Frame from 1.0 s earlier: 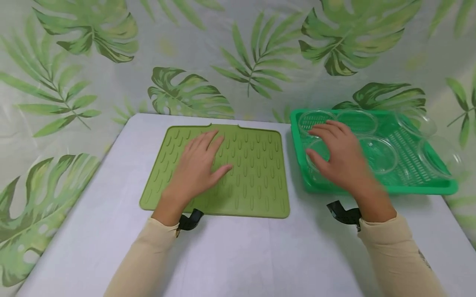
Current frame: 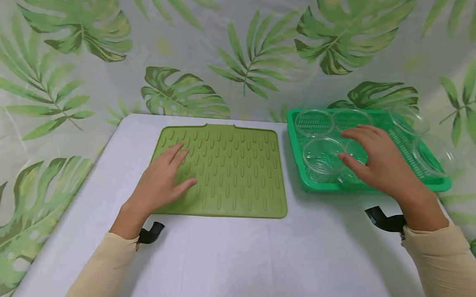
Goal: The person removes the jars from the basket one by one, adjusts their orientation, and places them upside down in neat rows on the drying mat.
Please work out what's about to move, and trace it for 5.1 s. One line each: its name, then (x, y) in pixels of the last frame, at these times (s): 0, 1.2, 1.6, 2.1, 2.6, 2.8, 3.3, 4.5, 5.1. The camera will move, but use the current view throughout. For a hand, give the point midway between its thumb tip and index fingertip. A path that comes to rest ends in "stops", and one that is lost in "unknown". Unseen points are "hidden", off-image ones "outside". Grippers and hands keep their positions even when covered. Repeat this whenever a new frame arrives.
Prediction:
clear plastic jar: (324, 160) (324, 160) (324, 160) (324, 160) (325, 158) (326, 157) (330, 149) (328, 149) (332, 134)
left hand: (196, 165) (166, 189) (170, 192) unknown
right hand: (342, 148) (333, 154) (331, 157) (329, 157) (331, 154) (332, 151) (338, 141) (333, 144) (339, 127)

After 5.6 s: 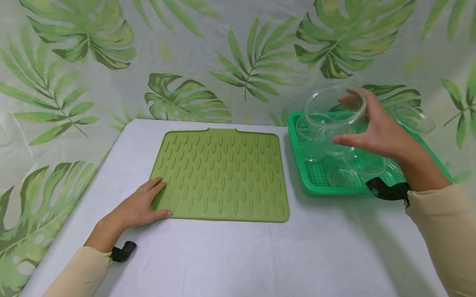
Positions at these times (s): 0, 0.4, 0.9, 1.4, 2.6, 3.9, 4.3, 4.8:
clear plastic jar: (332, 120) (330, 110) (320, 110) (307, 114) (275, 138) (258, 154) stops
right hand: (341, 114) (336, 103) (326, 103) (309, 109) (276, 135) (254, 155) (256, 152) (257, 150)

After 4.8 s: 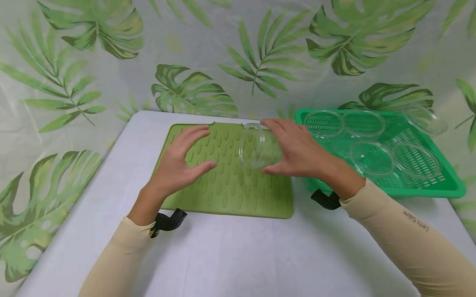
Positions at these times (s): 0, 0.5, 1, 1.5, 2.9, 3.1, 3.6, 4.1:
clear plastic jar: (266, 147) (263, 149) (261, 151) (255, 151) (255, 146) (252, 144) (254, 142) (258, 141)
left hand: (217, 148) (254, 150) (258, 153) (255, 153) (232, 143) (226, 138) (230, 142) (234, 145)
right hand: (264, 146) (262, 149) (260, 151) (258, 151) (273, 139) (274, 135) (275, 126) (276, 125)

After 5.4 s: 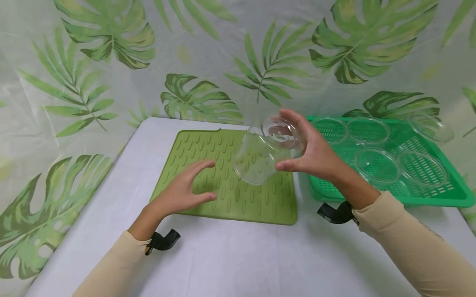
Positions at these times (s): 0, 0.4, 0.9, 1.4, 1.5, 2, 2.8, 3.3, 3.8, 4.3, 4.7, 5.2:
clear plastic jar: (268, 150) (273, 150) (276, 149) (276, 147) (278, 145) (277, 139) (270, 129) (260, 124) (247, 122) (232, 124) (217, 125) (204, 127)
left hand: (220, 178) (189, 186) (178, 192) stops
right hand: (280, 138) (284, 139) (286, 137) (285, 134) (286, 132) (286, 125) (276, 116) (267, 112) (254, 110) (238, 112) (226, 113) (213, 118)

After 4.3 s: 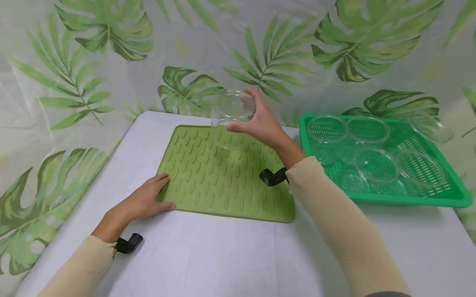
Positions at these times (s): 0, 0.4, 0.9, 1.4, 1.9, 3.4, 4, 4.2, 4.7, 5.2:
clear plastic jar: (231, 120) (216, 120) (203, 123) (198, 124) (193, 125) (185, 131) stops
right hand: (238, 107) (226, 109) (212, 114) (207, 113) (203, 116) (195, 122) (195, 122) (195, 122) (207, 119) (228, 110)

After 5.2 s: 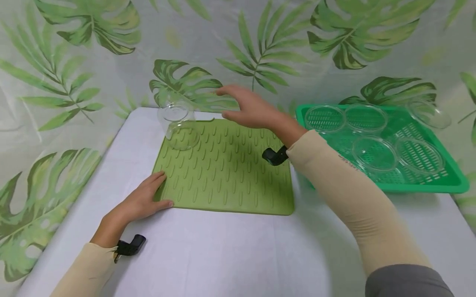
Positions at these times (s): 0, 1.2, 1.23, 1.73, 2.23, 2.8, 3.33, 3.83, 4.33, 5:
clear plastic jar: (324, 130) (324, 130) (324, 130) (324, 130) (323, 130) (323, 130) (338, 115) (349, 107) (345, 105) (337, 101)
right hand: (223, 105) (341, 106) (342, 106) (334, 112) (329, 120) (328, 120) (346, 102) (360, 95) (354, 94) (347, 89)

